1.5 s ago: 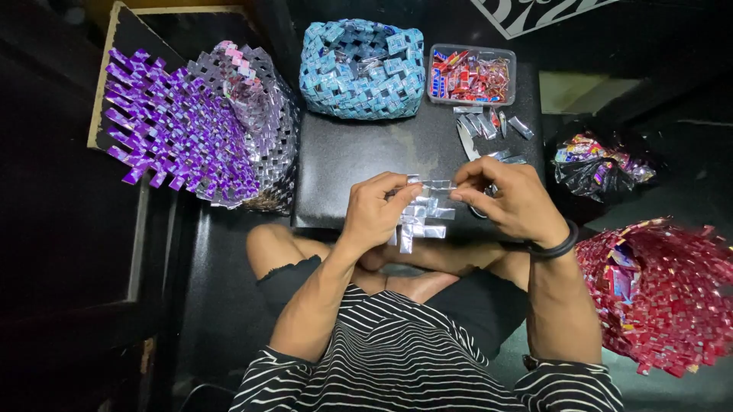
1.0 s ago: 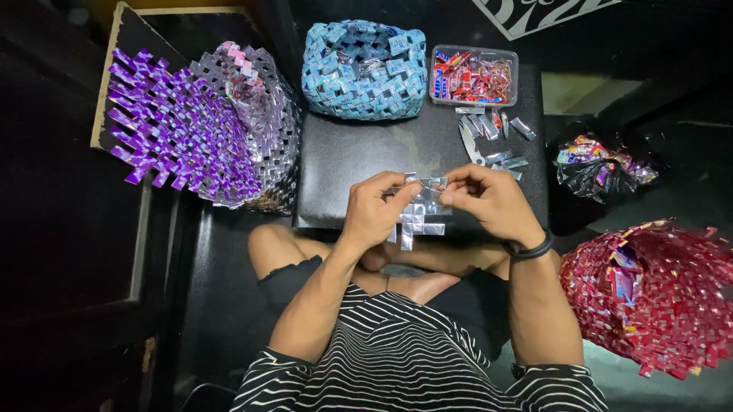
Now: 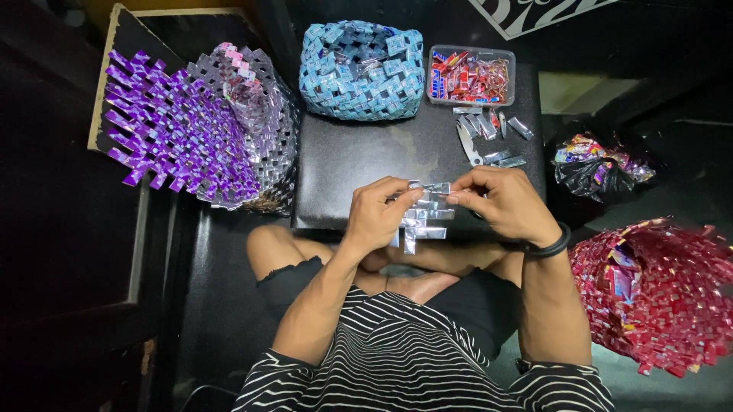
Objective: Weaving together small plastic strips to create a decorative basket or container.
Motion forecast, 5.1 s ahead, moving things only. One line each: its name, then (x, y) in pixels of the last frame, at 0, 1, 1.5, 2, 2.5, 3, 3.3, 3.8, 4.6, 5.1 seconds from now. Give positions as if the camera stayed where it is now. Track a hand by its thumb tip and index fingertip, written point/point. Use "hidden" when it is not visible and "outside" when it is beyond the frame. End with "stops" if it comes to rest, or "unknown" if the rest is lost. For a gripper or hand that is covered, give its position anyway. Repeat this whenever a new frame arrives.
small silver woven piece: (418, 216) (414, 207) (412, 215) (413, 202) (414, 202) (416, 208) (419, 208) (421, 203) (421, 210) (421, 212)
left hand: (418, 192)/(417, 194) (414, 184)/(402, 153) (414, 194)/(415, 195) (414, 180)/(412, 180) (413, 178)/(411, 179) (411, 191)/(412, 192) (415, 192)/(415, 197) (418, 191)/(415, 197) (419, 194)/(420, 192) (423, 197)/(420, 193)
right hand: (453, 202)/(453, 194) (434, 187)/(434, 188) (431, 197)/(434, 196) (416, 193)/(422, 196) (416, 193)/(423, 193) (426, 192)/(429, 189) (429, 188)/(428, 188) (422, 201)/(431, 174) (434, 186)/(427, 187) (428, 181)/(427, 188)

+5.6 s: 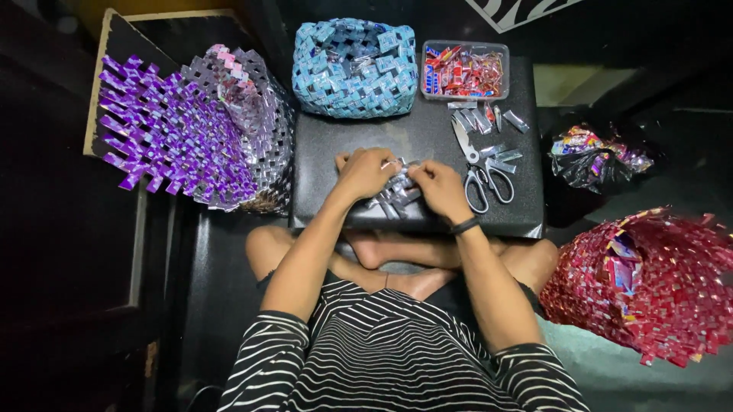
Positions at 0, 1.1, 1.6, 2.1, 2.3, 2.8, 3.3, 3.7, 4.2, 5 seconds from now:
small silver woven piece: (395, 191) (415, 177) (428, 201) (444, 211) (445, 210) (376, 203) stops
folded silver plastic strip: (462, 105) (462, 105) (462, 105) (462, 105) (462, 105) (462, 105) (462, 105) (462, 105) (454, 114) (434, 123)
left hand: (395, 166)/(394, 168) (396, 165)/(394, 166) (394, 170)/(394, 169) (397, 169)/(397, 167) (402, 177)/(401, 168) (399, 173)/(396, 164) (396, 172)/(395, 164) (395, 171)/(393, 164) (389, 165)/(388, 160) (408, 161)/(399, 140)
right hand: (413, 173)/(417, 183) (421, 166)/(421, 170) (524, 180)/(525, 172) (517, 184)/(518, 179) (517, 175)/(522, 173) (508, 139)/(512, 131) (501, 130)/(506, 128) (499, 131)/(502, 129) (463, 115)/(462, 116) (449, 126)/(444, 123)

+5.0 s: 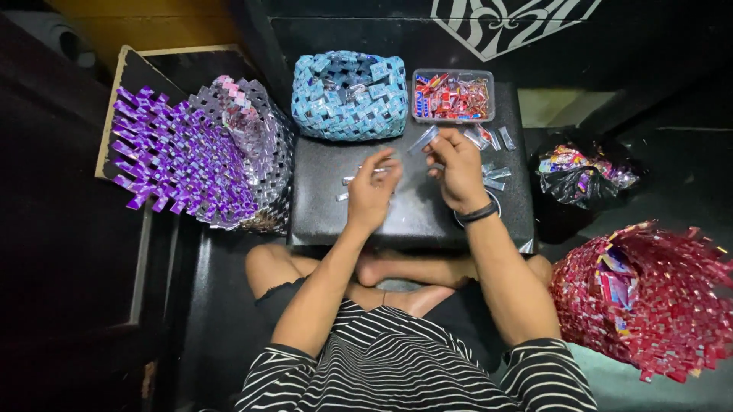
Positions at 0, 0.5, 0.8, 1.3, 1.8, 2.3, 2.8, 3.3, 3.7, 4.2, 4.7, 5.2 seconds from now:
folded silver plastic strip: (424, 140) (403, 170) (407, 173) (414, 177) (413, 183) (411, 182) (411, 183) (408, 186) (416, 184) (405, 179) (402, 167) (420, 167)
left hand: (400, 172)/(391, 154) (406, 177)/(406, 161) (410, 184)/(407, 165) (409, 183)/(409, 172) (412, 189)/(410, 177) (406, 185)/(400, 172) (405, 187)/(403, 176) (411, 189)/(411, 180) (411, 184)/(413, 180) (395, 181)/(394, 181) (391, 177)/(384, 176) (367, 175)/(365, 163)
right hand: (436, 140)/(431, 137) (416, 169)/(417, 159) (420, 170)/(422, 166) (422, 181)/(420, 172) (420, 188)/(418, 186) (425, 185)/(425, 177) (423, 186)/(423, 178) (422, 186)/(421, 183) (422, 183)/(419, 182) (422, 181)/(414, 177) (404, 174)/(403, 163) (426, 168)/(423, 163)

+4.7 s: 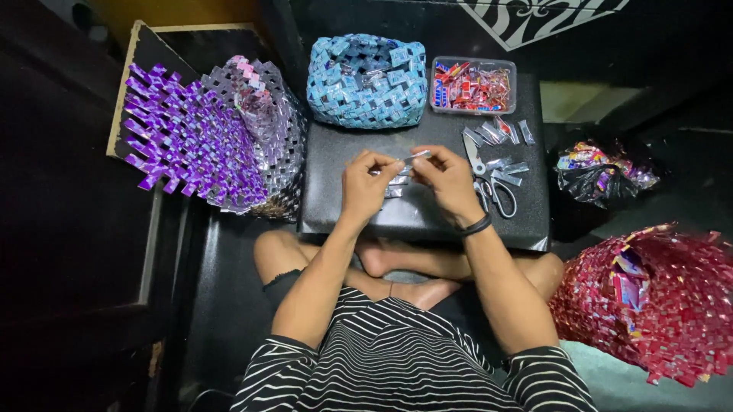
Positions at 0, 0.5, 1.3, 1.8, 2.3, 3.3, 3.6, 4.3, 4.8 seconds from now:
small silver woven piece: (392, 183) (392, 183) (389, 184) (405, 180) (410, 190) (409, 212) (406, 213) (408, 212) (417, 209)
folded silver plastic strip: (415, 156) (433, 156) (443, 171) (444, 176) (438, 183) (420, 181) stops
left hand: (403, 166)/(396, 165) (378, 163)/(377, 150) (390, 173)/(389, 162) (406, 182)/(411, 173) (409, 190)/(415, 182) (416, 182)/(415, 178) (415, 179)/(415, 178) (415, 181)/(417, 177) (423, 183)/(409, 180)
right hand: (416, 163)/(415, 152) (439, 158)/(436, 153) (448, 175)/(444, 165) (447, 181)/(448, 169) (440, 186)/(438, 176) (427, 183)/(425, 185) (425, 187)/(424, 192) (424, 184)/(424, 194) (429, 185)/(429, 186)

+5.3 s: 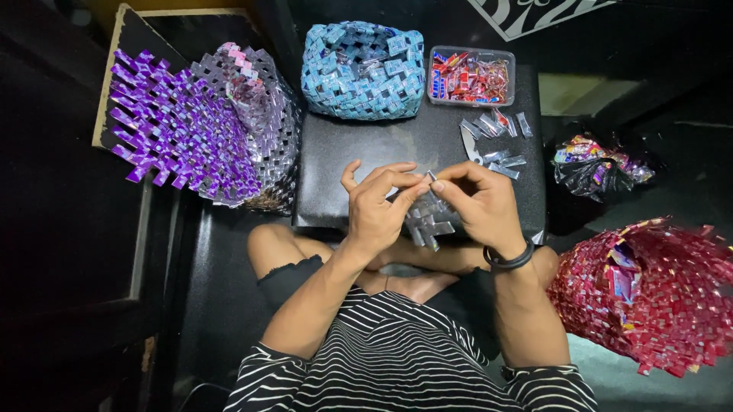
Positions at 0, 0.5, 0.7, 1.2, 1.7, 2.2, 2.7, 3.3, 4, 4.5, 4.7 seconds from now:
small silver woven piece: (425, 215) (422, 197) (431, 195) (444, 213) (440, 209) (438, 209) (431, 210) (431, 211) (435, 213) (435, 214) (431, 209)
folded silver plastic strip: (431, 177) (433, 182) (439, 187) (446, 204) (442, 193) (442, 189) (439, 184) (434, 181) stops
left hand: (427, 184)/(419, 180) (428, 185)/(427, 182) (434, 189)/(434, 191) (442, 198)/(442, 201) (434, 187)/(434, 193) (432, 185)/(434, 190) (435, 188)/(432, 182) (427, 184)/(428, 180) (429, 188)/(429, 175) (428, 190)/(423, 172) (423, 185)/(417, 166)
right hand: (437, 184)/(437, 182) (435, 187)/(437, 181) (441, 191)/(441, 186) (449, 203)/(450, 198) (445, 190)/(446, 188) (443, 191)/(445, 188) (442, 186)/(445, 183) (434, 184)/(446, 182) (435, 183)/(452, 182) (465, 171)/(462, 163) (446, 191)/(449, 183)

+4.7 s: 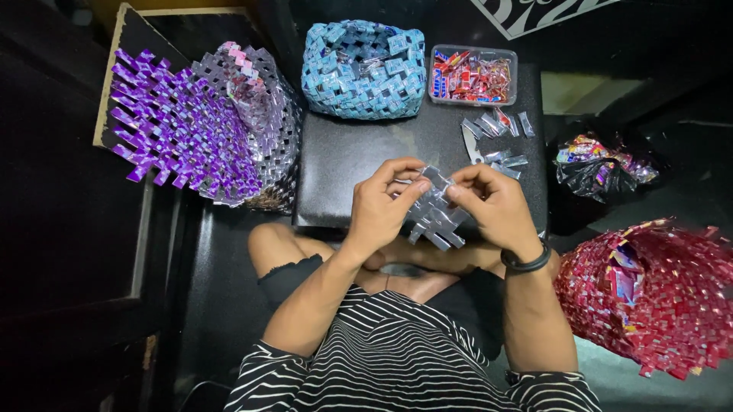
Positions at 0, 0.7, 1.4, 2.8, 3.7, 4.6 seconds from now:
small silver woven piece: (434, 208) (433, 207) (421, 195) (406, 197) (398, 190) (401, 187)
left hand: (426, 185)/(420, 165) (425, 186)/(424, 180) (401, 175)/(402, 178) (398, 179)/(396, 178) (390, 175)/(388, 180) (387, 170)/(386, 175)
right hand: (450, 191)/(452, 182) (439, 191)/(443, 173) (431, 189)/(443, 168) (414, 184)/(418, 184) (418, 191)/(424, 201) (412, 177)/(417, 175)

